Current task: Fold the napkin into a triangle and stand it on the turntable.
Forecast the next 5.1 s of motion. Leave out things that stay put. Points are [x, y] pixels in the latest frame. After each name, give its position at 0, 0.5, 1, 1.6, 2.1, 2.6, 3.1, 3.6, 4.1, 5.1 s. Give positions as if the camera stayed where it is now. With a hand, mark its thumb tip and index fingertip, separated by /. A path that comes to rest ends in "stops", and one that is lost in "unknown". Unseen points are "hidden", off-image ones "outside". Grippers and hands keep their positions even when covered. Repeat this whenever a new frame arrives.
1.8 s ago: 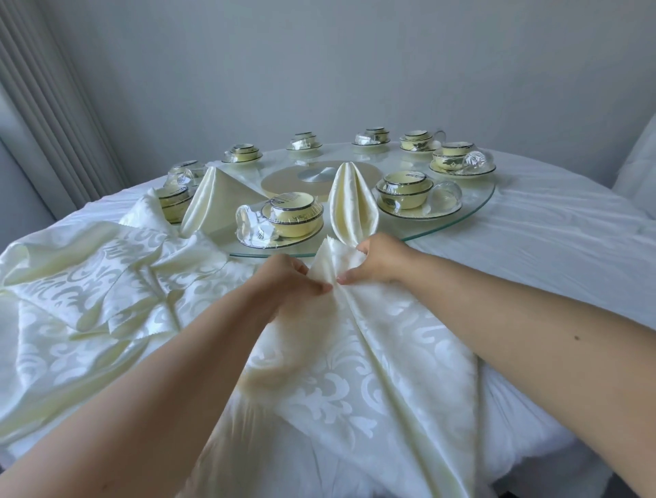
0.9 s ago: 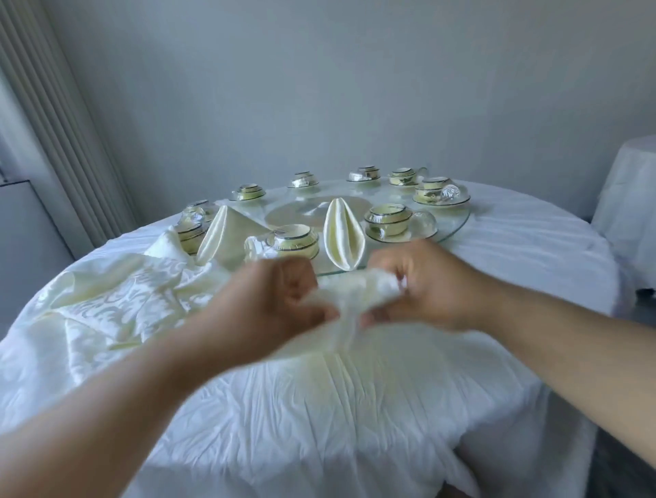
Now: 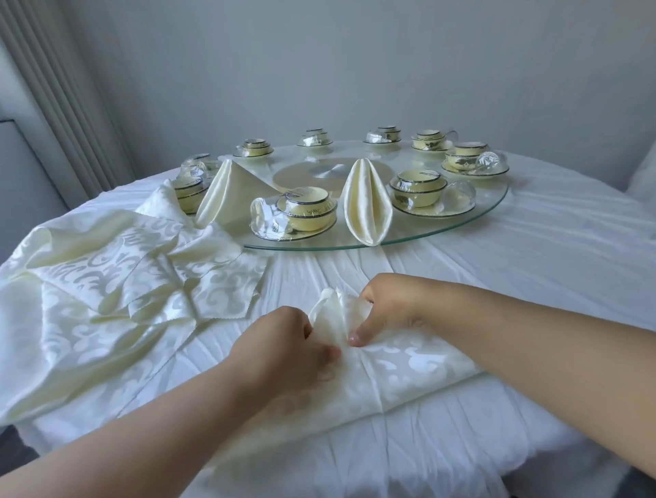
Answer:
cream patterned cloth napkin: [359, 370] [352, 366] [349, 366] [363, 355] [364, 348] [403, 363] [423, 377] [421, 384] [402, 345] [394, 314]
left hand: [332, 346]/[298, 356] [328, 338]/[286, 340] [330, 319]/[299, 302] [372, 442]/[385, 352] [371, 451]/[385, 351] [373, 388]/[381, 344] [417, 440]/[405, 349] [416, 452]/[417, 356] [416, 396]/[409, 379] [360, 289]/[344, 306]
right hand: [346, 343]/[361, 330] [330, 308]/[366, 306] [327, 310]/[358, 301] [297, 300]/[309, 279] [283, 306]/[313, 304] [357, 285]/[393, 289] [434, 274]/[458, 276] [415, 341]/[383, 302] [430, 331]/[386, 299] [424, 293]/[450, 311]

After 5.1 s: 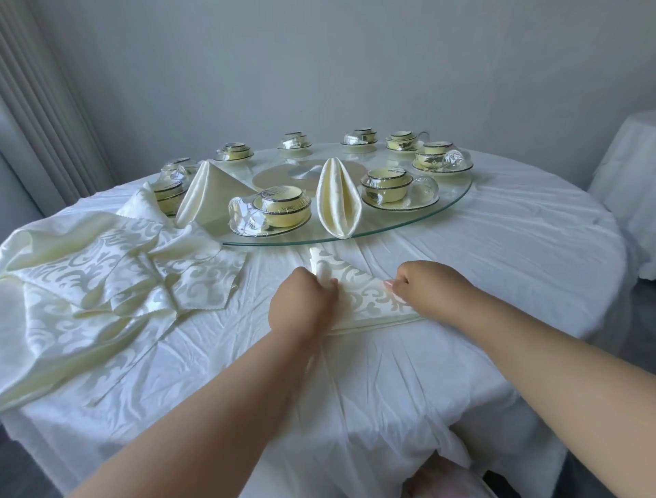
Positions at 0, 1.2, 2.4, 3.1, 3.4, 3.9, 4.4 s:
cream patterned cloth napkin: [361, 298] [360, 300] [346, 302] [346, 299] [344, 294] [342, 286] [358, 270]
left hand: [329, 276]/[316, 294] [357, 297]/[347, 267] [335, 283]/[332, 261] [327, 276]/[324, 256] [324, 266]/[336, 242] [296, 302]/[331, 296] [329, 260]/[330, 267]
right hand: [388, 278]/[410, 293] [350, 283]/[342, 268] [364, 309]/[344, 278] [321, 338]/[315, 313] [319, 330]/[333, 328] [325, 290]/[341, 297] [350, 276]/[385, 275]

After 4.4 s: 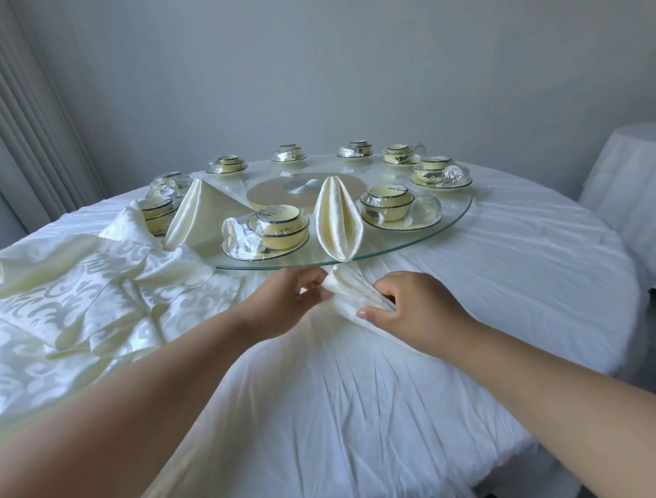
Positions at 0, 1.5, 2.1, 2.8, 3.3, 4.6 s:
cream patterned cloth napkin: [364, 303] [405, 278] [423, 199] [347, 206] [328, 210] [330, 210]
left hand: [332, 290]/[333, 298] [251, 258]/[239, 275] [387, 266]/[383, 239] [332, 273]/[338, 256] [314, 276]/[328, 257] [331, 230]/[329, 248]
right hand: [355, 309]/[394, 309] [406, 261]/[457, 271] [426, 186]/[455, 201] [353, 199]/[365, 208] [337, 207]/[339, 210] [344, 206]/[342, 224]

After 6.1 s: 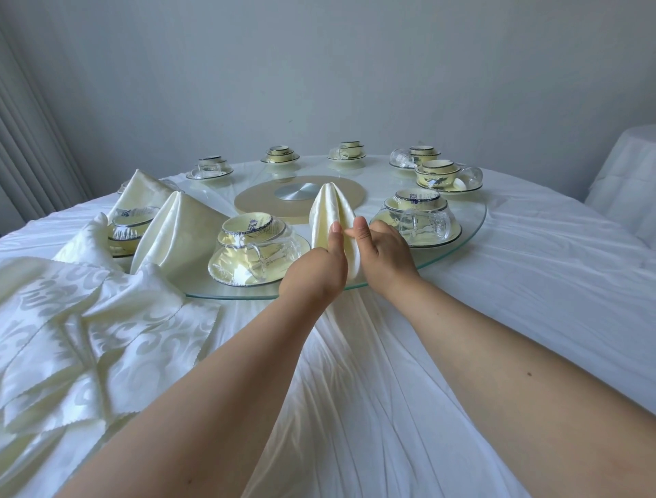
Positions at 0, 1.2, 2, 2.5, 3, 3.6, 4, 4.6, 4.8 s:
cream patterned cloth napkin: [77, 339] [77, 339] outside outside [147, 370] [230, 477] [331, 455] outside outside
left hand: [327, 238]/[316, 222] [293, 230]/[288, 278] outside [111, 331]/[115, 368] [93, 364]/[93, 313] [196, 384]/[206, 377] [253, 361]/[264, 354] [278, 401]/[306, 412] [253, 431]/[290, 446]
right hand: [360, 219]/[350, 238] [334, 202]/[336, 229] [181, 325]/[183, 371] [147, 248]/[133, 306] [279, 268]/[276, 286] [316, 346]/[352, 338] [395, 293]/[427, 306] outside outside

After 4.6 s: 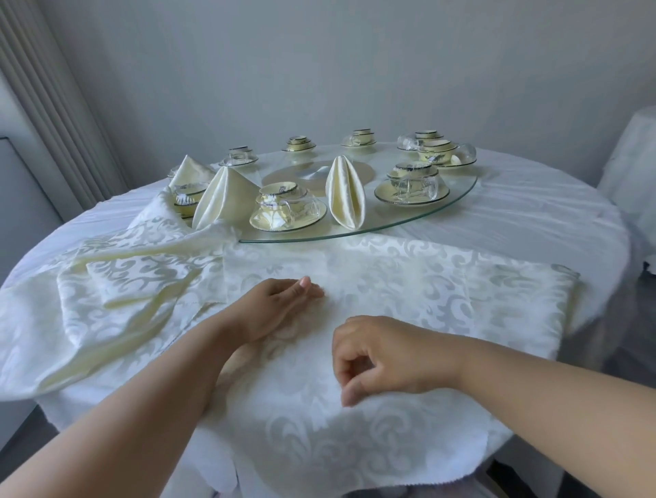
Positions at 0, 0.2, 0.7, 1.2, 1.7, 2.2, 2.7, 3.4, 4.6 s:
cream patterned cloth napkin: [384, 344] [381, 355] [373, 349] [386, 324] [375, 303] [378, 358] [386, 343] [384, 341] [395, 333]
left hand: [309, 278]/[326, 296] [298, 270]/[317, 303] [292, 290]/[324, 327] [308, 292]/[301, 295] [321, 273]/[314, 306] [300, 325]/[299, 351] [305, 298]/[278, 313] [309, 297]/[284, 316] [326, 276]/[296, 289]
right hand: [337, 403]/[346, 391] [337, 360]/[350, 356] [342, 316]/[354, 322] [343, 282]/[349, 260] [390, 262]/[381, 279] [382, 304]/[399, 318] [380, 240]/[396, 253] [383, 228]/[390, 247] [428, 272]/[441, 283]

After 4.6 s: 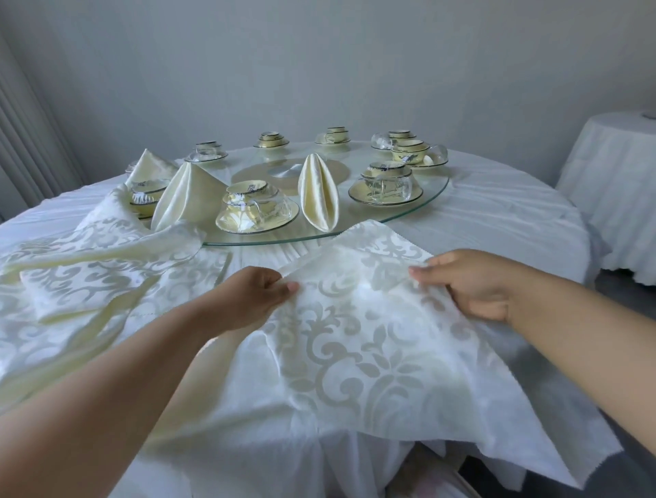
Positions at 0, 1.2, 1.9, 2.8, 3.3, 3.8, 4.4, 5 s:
cream patterned cloth napkin: [369, 344] [360, 315] [297, 318] [298, 318] [320, 332] [323, 347] [315, 343] [284, 353]
left hand: [297, 282]/[264, 297] [252, 276]/[232, 289] [173, 295]/[150, 288] [300, 429]/[312, 357] [277, 414]/[282, 383] [243, 429]/[263, 395] outside/[207, 409] [104, 416]/[142, 407]
right hand: [403, 277]/[416, 288] [395, 225]/[411, 234] [317, 219]/[330, 206] [342, 406]/[321, 334] [403, 372]/[415, 376] [307, 266]/[317, 255] [216, 481]/[212, 374] [133, 413]/[177, 426]

